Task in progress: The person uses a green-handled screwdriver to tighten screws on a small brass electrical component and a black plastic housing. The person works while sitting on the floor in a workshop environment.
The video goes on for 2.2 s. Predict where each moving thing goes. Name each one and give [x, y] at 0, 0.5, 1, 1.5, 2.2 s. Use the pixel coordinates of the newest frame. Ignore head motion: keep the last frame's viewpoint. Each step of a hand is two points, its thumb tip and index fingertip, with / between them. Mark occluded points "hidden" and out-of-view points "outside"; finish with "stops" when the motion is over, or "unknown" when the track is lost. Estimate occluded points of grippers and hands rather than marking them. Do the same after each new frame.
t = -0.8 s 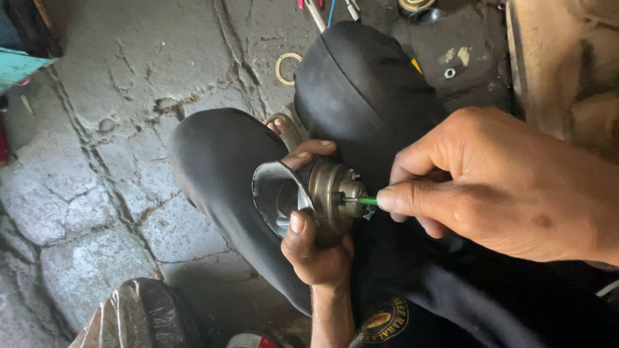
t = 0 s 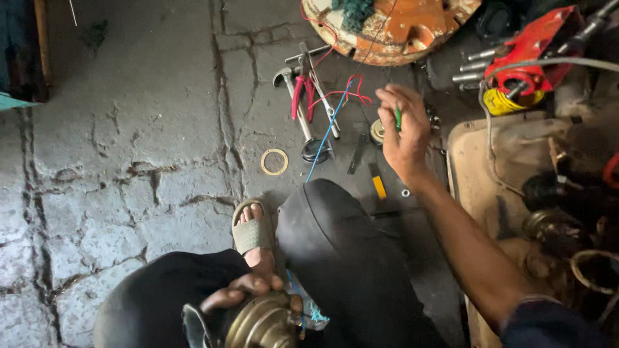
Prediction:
brass horn with black plastic housing: [250, 327] [273, 320] [276, 317] [281, 318] [281, 322]
green-handled screwdriver: [398, 117] [374, 63] [337, 76] [347, 91] [334, 73]
blue electrical wire: [329, 130] [329, 130] [329, 130] [343, 142] [326, 144]
left hand: [216, 327]/[233, 296] [251, 296]/[273, 284] [243, 343]/[274, 282] [247, 335]/[281, 279] [241, 337]/[281, 273]
right hand: [379, 99]/[372, 81] [363, 67]/[344, 60] [353, 103]/[343, 104] [375, 105]/[368, 106] [348, 102]/[346, 99]

